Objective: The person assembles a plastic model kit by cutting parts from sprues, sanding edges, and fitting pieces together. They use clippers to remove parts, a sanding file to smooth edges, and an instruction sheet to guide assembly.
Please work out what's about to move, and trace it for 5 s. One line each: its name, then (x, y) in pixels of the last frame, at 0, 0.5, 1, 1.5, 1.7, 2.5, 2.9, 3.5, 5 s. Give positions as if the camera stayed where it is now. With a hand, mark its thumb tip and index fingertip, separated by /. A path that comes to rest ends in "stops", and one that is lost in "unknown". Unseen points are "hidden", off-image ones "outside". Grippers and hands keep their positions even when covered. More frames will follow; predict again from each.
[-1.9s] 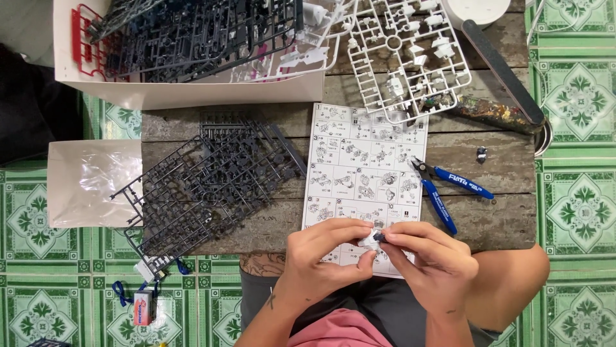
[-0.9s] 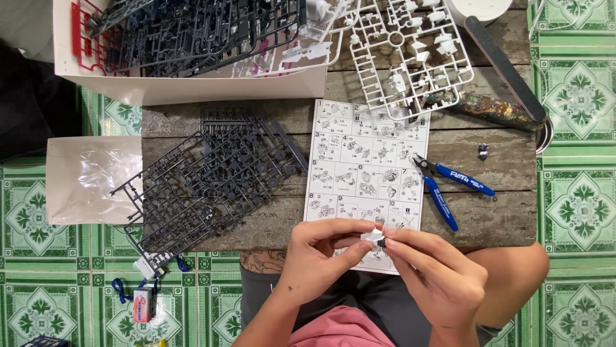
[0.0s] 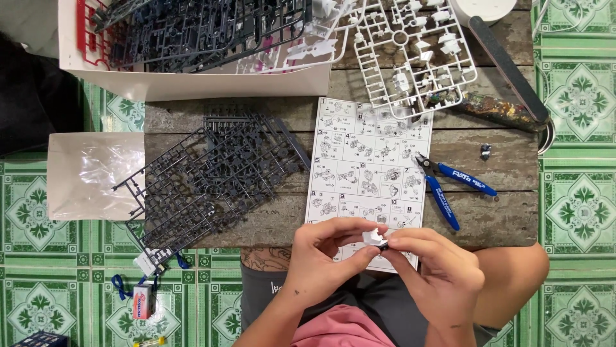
small white and dark model assembly: (375, 239) (378, 240) (379, 242) (377, 243) (376, 243) (374, 244) (373, 243) (372, 236) (375, 254)
left hand: (377, 251)/(377, 227) (377, 248)/(380, 227) (379, 253)/(381, 230) (373, 251)/(374, 230) (372, 249)/(375, 231) (370, 252)/(368, 236) (366, 247)/(366, 233) (369, 247)/(374, 215) (373, 266)/(371, 244)

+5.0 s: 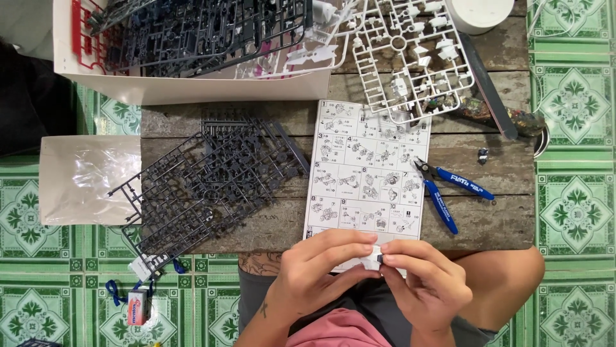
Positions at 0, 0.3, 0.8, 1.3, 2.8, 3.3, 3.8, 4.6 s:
small white and dark model assembly: (372, 258) (370, 268) (368, 270) (372, 275) (372, 288) (370, 285) (360, 235) (339, 224)
left hand: (371, 271)/(369, 249) (374, 284)/(366, 258) (365, 275)/(373, 255) (369, 275)/(377, 260) (362, 286)/(365, 285) (361, 285)/(363, 282) (377, 253)/(352, 242) (348, 234)/(335, 221)
right hand: (384, 263)/(387, 259) (387, 272)/(386, 267) (383, 276)/(386, 269) (384, 277)/(383, 273) (383, 295)/(386, 278) (384, 292)/(385, 276) (415, 245)/(403, 244) (437, 214)/(442, 200)

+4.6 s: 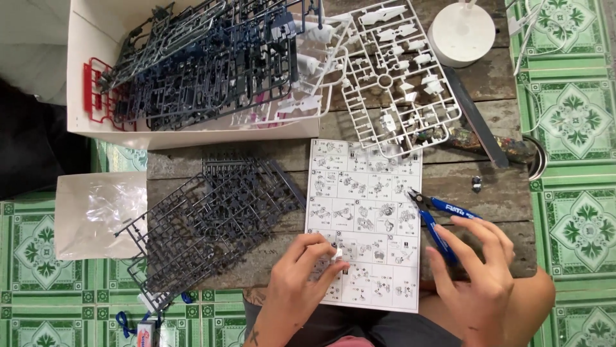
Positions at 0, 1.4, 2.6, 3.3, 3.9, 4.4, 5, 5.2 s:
large dark gray sprue: (212, 231) (202, 239) (417, 224) (409, 233) (401, 235) (401, 241) (367, 224) (365, 230)
blue-handled clippers: (437, 216) (437, 225) (507, 297) (500, 302) (486, 292) (486, 298) (519, 317) (478, 323)
left hand: (347, 266)/(333, 253) (145, 285)/(122, 278) (356, 290)/(334, 244) (356, 302)/(333, 239) (350, 295)/(337, 237) (352, 296)/(345, 238) (336, 288)/(335, 238) (328, 285)/(331, 238)
right hand: (435, 243)/(439, 229) (427, 234)/(442, 210) (463, 289)/(482, 262) (453, 296)/(472, 270) (443, 290)/(458, 261) (443, 300)/(461, 269) (504, 325)/(472, 280) (471, 327)/(436, 305)

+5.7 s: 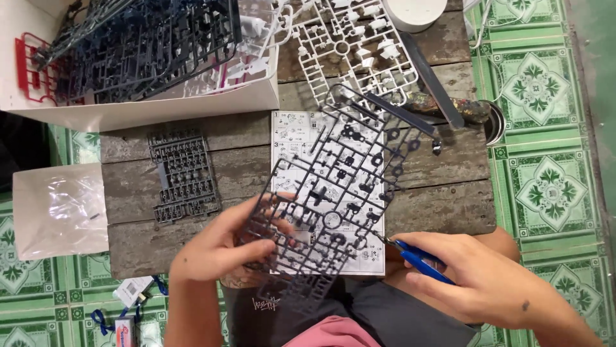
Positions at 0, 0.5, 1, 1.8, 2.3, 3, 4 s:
large dark gray sprue: (333, 198) (333, 221) (369, 174) (358, 193) (357, 193) (358, 191) (366, 194)
blue-handled clippers: (419, 258) (408, 247) (421, 247) (369, 281) (367, 275) (369, 276) (375, 284)
left hand: (274, 242)/(292, 195) (263, 230)/(301, 204) (329, 254)/(322, 193) (335, 243)/(333, 221) (337, 242)/(337, 220) (338, 242)/(337, 219) (343, 248)/(342, 224)
right hand: (404, 276)/(387, 246) (409, 265)/(369, 239) (407, 263)/(400, 209) (364, 293)/(351, 253) (361, 290)/(350, 252) (362, 288)/(353, 254) (375, 303)/(354, 262)

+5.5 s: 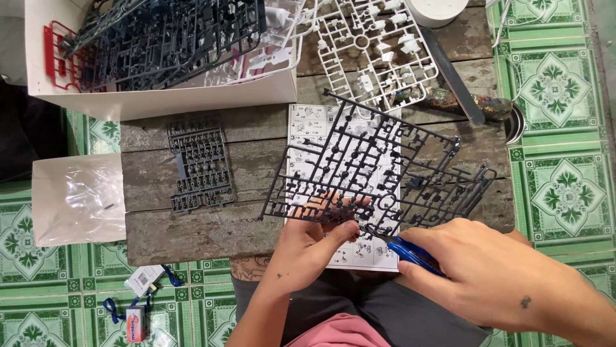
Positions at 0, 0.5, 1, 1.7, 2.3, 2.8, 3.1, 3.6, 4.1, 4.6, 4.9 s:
blue-handled clippers: (409, 253) (410, 252) (415, 257) (403, 243) (402, 241) (391, 239) (393, 238) (385, 240) (381, 239) (386, 235) (390, 234)
left hand: (356, 223)/(365, 204) (357, 221)/(365, 208) (350, 218)/(358, 205) (354, 214)/(370, 206) (358, 213)/(356, 236) (357, 215)/(358, 230) (356, 218)/(371, 214) (353, 215)/(350, 237) (352, 214)/(352, 230) (349, 211)/(347, 233) (351, 213)/(355, 223)
right hand: (392, 266)/(398, 248) (394, 263)/(424, 277) (402, 272)/(424, 281) (396, 254)/(426, 266) (397, 252)/(434, 264) (391, 250)/(432, 265) (450, 277)/(437, 264) (403, 271)/(434, 268) (413, 267)/(422, 273) (428, 273)/(444, 279) (452, 258)/(434, 268)

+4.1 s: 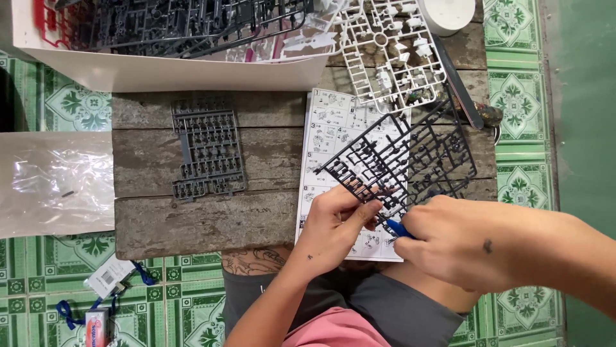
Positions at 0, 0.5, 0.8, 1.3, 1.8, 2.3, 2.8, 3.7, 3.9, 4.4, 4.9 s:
large dark gray sprue: (402, 166) (402, 163) (402, 164) (402, 164) (398, 170) (415, 161) (209, 167) (210, 162) stops
blue-handled clippers: (398, 228) (403, 224) (404, 223) (400, 222) (495, 202) (518, 203) (219, 142) (380, 188) (403, 192) (406, 195) (429, 254)
tiny dark gray model part: hidden hidden hidden hidden hidden hidden hidden (347, 250) (368, 241) (380, 232) (398, 246)
left hand: (377, 203)/(375, 219) (377, 200)/(370, 222) (376, 202)/(377, 212) (376, 198)/(372, 214) (369, 195)/(369, 208) (369, 216)/(365, 200) (311, 283)/(309, 271) (349, 251)/(347, 246) (368, 246)/(366, 240) (379, 234)/(377, 225) (396, 248)/(400, 236)
right hand: (429, 254)/(440, 259) (446, 258)/(462, 264) (463, 245)/(449, 254) (448, 254)/(447, 256) (483, 214)/(466, 189) (516, 221)/(487, 182) (218, 159)/(261, 159) (375, 200)/(368, 152) (397, 205)/(406, 163) (397, 205)/(409, 168) (418, 262)/(426, 227)

